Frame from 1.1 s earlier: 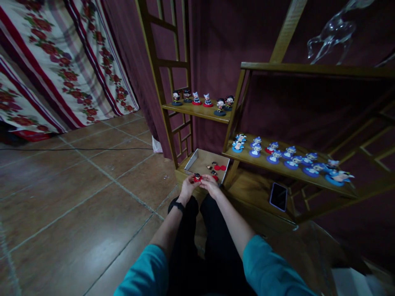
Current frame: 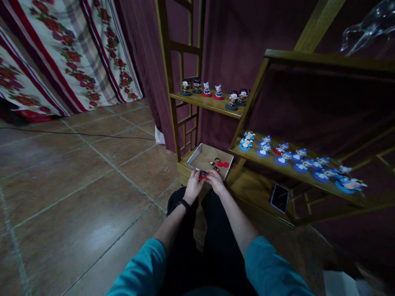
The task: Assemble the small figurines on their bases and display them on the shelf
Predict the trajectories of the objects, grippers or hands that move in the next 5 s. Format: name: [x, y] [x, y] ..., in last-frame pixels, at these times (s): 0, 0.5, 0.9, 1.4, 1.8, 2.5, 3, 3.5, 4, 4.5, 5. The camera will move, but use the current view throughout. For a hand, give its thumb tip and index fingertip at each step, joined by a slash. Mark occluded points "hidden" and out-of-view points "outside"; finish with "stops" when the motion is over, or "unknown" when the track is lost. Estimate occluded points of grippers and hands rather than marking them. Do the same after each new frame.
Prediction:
small black-haired figurine on red base: [202, 175] [201, 171] [199, 172] [194, 165] [195, 97] [227, 89] [225, 89] [229, 93] stops
left hand: [205, 179]/[204, 171] [204, 177]/[203, 173] [204, 178]/[202, 174] [199, 169]/[193, 163] [202, 106]/[190, 95] [221, 95]/[225, 87] [223, 96]/[228, 87] [220, 97]/[222, 80] [220, 97]/[219, 82] [220, 91]/[225, 74] [225, 100]/[230, 90]
right hand: [206, 175]/[207, 173] [206, 173]/[207, 172] [205, 173]/[205, 173] [206, 172]/[205, 173] [208, 172]/[207, 172] [214, 169]/[213, 169] [214, 169]/[212, 168] stops

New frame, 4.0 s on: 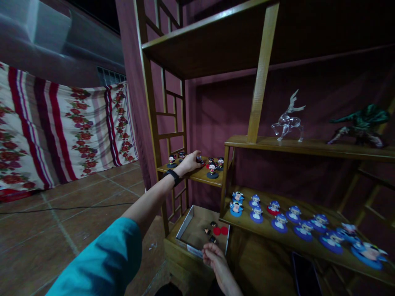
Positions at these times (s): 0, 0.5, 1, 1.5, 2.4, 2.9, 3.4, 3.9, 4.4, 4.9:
left hand: [204, 166]/[202, 154] [203, 163]/[205, 150] [209, 169]/[212, 159] [209, 167]/[210, 158] [197, 163]/[199, 151] [197, 166]/[202, 157] [189, 163]/[190, 155] [193, 164]/[189, 156] [192, 160]/[191, 152] [203, 167]/[201, 155]

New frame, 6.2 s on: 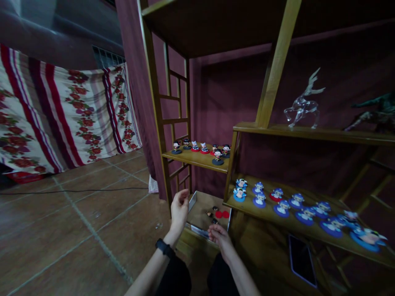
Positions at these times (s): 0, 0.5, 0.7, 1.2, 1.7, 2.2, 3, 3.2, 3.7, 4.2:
small black-haired figurine: [210, 215] [210, 215] [210, 215] [209, 213] [213, 206] [215, 204] [213, 203] [211, 203] [203, 201] [200, 202]
round red base: hidden hidden [213, 227] [213, 227] [213, 227] [211, 220] [208, 210] [203, 204] [197, 201] [196, 200]
left hand: [188, 199]/[188, 192] [192, 210]/[192, 206] [194, 211]/[193, 208] [189, 206]/[190, 203] [198, 210]/[198, 208] [216, 228]/[220, 226] [208, 213]/[207, 209] [202, 207]/[201, 204] [198, 204]/[196, 202] [198, 203]/[196, 202]
right hand: [212, 231]/[211, 230] [212, 231]/[211, 229] [215, 225]/[212, 223] [209, 216]/[208, 212] [213, 206]/[214, 205] [216, 201]/[217, 201] [215, 200]/[215, 200] [213, 200]/[213, 199] [203, 204]/[204, 200] [201, 200]/[201, 202]

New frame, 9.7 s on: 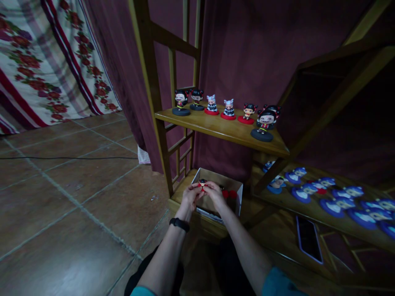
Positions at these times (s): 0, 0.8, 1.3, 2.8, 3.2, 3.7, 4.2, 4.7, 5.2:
small black-haired figurine: [202, 183] [208, 247] outside [234, 283] outside [199, 264] [210, 272] [219, 275] [242, 292]
round red base: [201, 190] [208, 259] outside [215, 278] [219, 293] [208, 274] [221, 287] [224, 295] [229, 284]
left hand: [203, 188]/[200, 185] [212, 257]/[203, 245] outside outside/[213, 275] outside [201, 277]/[197, 263] [213, 286]/[212, 274] [223, 291]/[213, 276] outside/[232, 290]
right hand: [204, 187]/[204, 186] [213, 258]/[211, 254] outside [230, 286]/[223, 272] outside/[228, 289] [226, 286]/[220, 260] [234, 295]/[226, 274] [235, 295]/[228, 285] outside/[235, 278]

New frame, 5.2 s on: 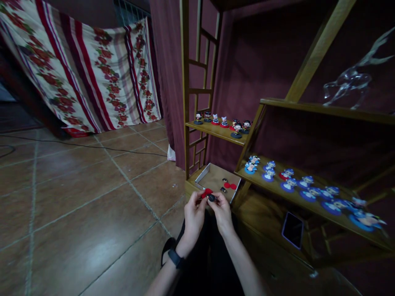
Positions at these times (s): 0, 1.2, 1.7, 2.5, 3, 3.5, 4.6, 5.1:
small black-haired figurine: [211, 197] [203, 190] [210, 191] [207, 193] [205, 190] [202, 191] [206, 192] [207, 191]
right hand: [210, 199]/[210, 197] [209, 194]/[208, 187] [209, 196]/[208, 190] [210, 196]/[207, 191] [211, 195]/[209, 189] [208, 198]/[208, 189] [207, 198]/[207, 195] [206, 197]/[208, 198]

